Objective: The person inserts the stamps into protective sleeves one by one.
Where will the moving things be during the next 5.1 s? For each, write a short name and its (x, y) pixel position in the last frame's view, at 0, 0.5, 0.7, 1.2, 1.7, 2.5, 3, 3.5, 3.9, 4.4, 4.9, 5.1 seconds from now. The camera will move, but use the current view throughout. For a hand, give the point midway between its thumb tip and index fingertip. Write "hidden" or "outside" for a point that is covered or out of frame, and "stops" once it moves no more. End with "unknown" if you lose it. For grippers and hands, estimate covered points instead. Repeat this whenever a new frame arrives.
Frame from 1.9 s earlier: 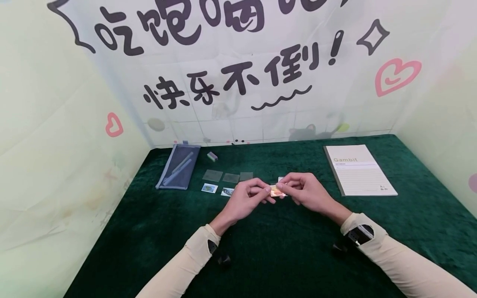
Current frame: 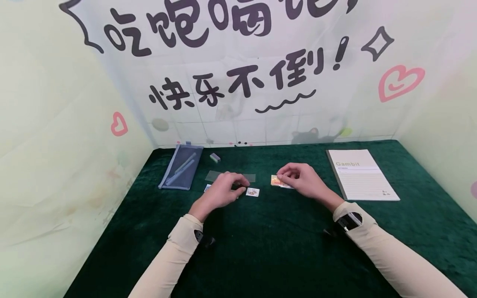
orange stamp in clear sleeve: (277, 180) (268, 181) stops
white stamp with red picture: (253, 192) (252, 191) (252, 191) (250, 189) (249, 190) (255, 192) (262, 197) (263, 191) stops
clear stamp sleeve: (250, 177) (250, 177) (250, 177) (250, 177) (248, 177) (264, 176) (276, 194) stops
left hand: (249, 189) (252, 190) (252, 190) (251, 188) (249, 188) (255, 190) (262, 194) (261, 189) stops
right hand: (279, 177) (269, 177) (269, 179) (266, 178) (251, 175) (267, 177) (279, 192) (280, 194) stops

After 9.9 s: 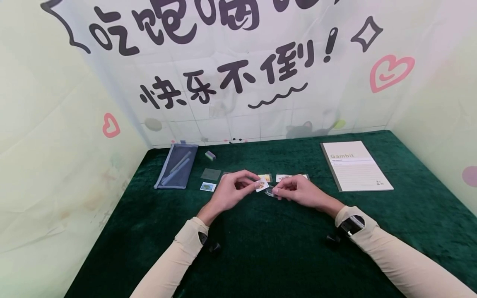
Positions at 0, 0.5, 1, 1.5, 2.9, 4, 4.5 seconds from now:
white stamp with red picture: (262, 185) (262, 185) (262, 186) (262, 186) (262, 187) (265, 194) (268, 197)
left hand: (260, 183) (260, 183) (261, 184) (261, 184) (261, 185) (263, 191) (266, 193)

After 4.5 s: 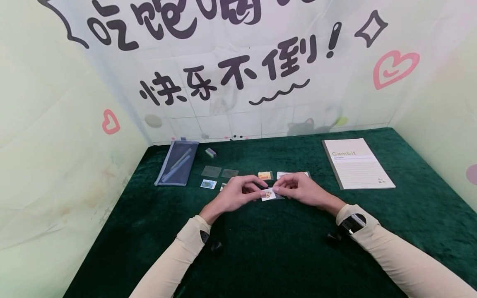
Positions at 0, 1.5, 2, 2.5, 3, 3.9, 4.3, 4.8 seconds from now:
white stamp with red picture: (268, 195) (272, 194) (273, 195) (273, 195) (264, 185) (247, 176) stops
clear stamp sleeve: (276, 193) (275, 194) (275, 195) (274, 195) (264, 185) (248, 176) stops
left hand: (266, 191) (268, 189) (269, 190) (268, 191) (236, 185) (231, 183) stops
right hand: (275, 190) (275, 190) (274, 191) (274, 191) (264, 181) (247, 173) (235, 171) (236, 173)

